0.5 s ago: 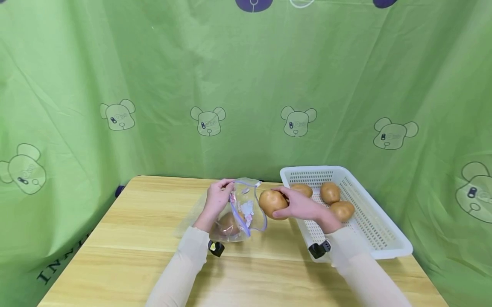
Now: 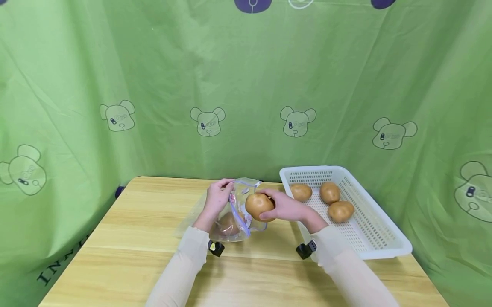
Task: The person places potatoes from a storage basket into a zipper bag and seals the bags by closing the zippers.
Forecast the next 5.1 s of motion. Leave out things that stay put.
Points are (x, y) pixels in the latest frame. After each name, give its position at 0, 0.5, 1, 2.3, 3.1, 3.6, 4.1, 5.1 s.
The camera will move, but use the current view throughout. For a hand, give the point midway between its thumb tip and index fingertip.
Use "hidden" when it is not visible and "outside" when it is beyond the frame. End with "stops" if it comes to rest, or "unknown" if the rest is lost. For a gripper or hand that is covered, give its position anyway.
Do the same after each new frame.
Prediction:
brown potato: (260, 206) (252, 208) (250, 207) (244, 205) (240, 217) stops
right hand: (269, 203) (263, 204) (260, 204) (257, 202) (272, 199) (311, 189) (334, 192) (346, 204)

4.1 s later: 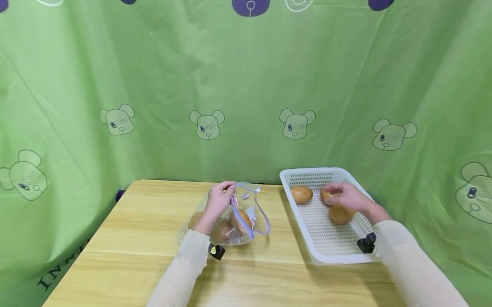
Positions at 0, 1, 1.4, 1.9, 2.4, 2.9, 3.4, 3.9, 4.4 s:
brown potato: (341, 214) (340, 213) (337, 215) (335, 215) (334, 216) (331, 215) (330, 212) (328, 201) (318, 195)
right hand: (334, 194) (347, 206) (343, 205) (344, 205) (343, 206) (342, 210) (340, 207) (336, 198) (328, 189)

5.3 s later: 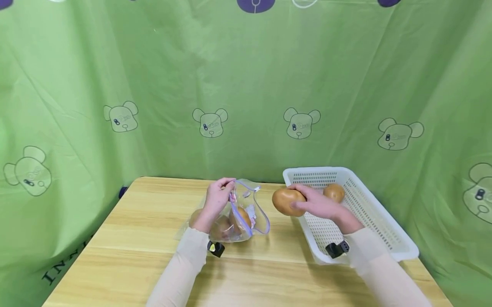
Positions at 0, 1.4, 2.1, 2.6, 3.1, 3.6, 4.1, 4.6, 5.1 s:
brown potato: (289, 202) (252, 205) (252, 203) (250, 202) (247, 200) (242, 198) hidden hidden hidden
right hand: (299, 196) (264, 199) (261, 196) (263, 200) (262, 198) (260, 202) (264, 205) (293, 191) (316, 184)

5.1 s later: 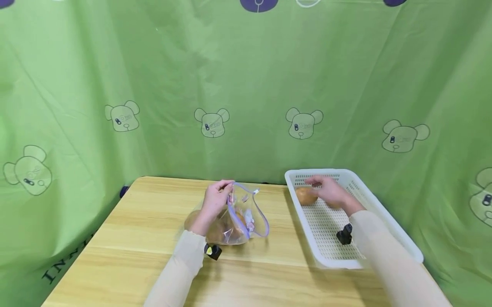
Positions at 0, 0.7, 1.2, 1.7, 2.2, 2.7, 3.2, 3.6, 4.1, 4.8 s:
brown potato: (306, 196) (306, 196) (306, 196) (305, 196) (305, 197) (313, 192) (319, 187) (306, 192) (284, 202) (262, 211)
right hand: (318, 186) (317, 191) (315, 193) (316, 191) (314, 195) (322, 190) (328, 185) (315, 190) (294, 199) (272, 208)

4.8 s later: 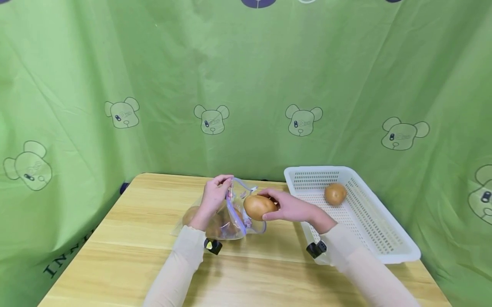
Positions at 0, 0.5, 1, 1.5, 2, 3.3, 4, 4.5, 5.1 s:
brown potato: (261, 207) (253, 209) (252, 215) (251, 213) (248, 211) (231, 228) stops
right hand: (271, 205) (263, 207) (262, 212) (261, 209) (257, 208) (256, 213) (275, 196) (305, 184) (327, 183)

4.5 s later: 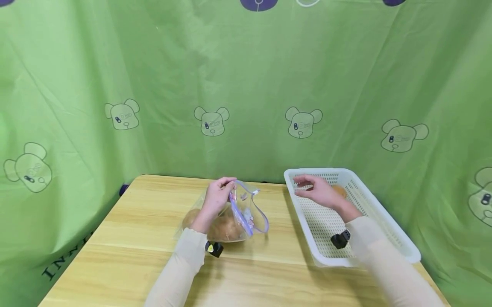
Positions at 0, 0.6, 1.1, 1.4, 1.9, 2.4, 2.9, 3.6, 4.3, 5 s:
brown potato: (338, 193) (338, 193) (338, 193) (335, 196) (335, 196) (333, 198) (327, 201) (323, 206) (321, 202) (310, 200)
right hand: (305, 185) (327, 185) (338, 186) (342, 189) (344, 191) (339, 193) (335, 192) (331, 200) (327, 197) (316, 195)

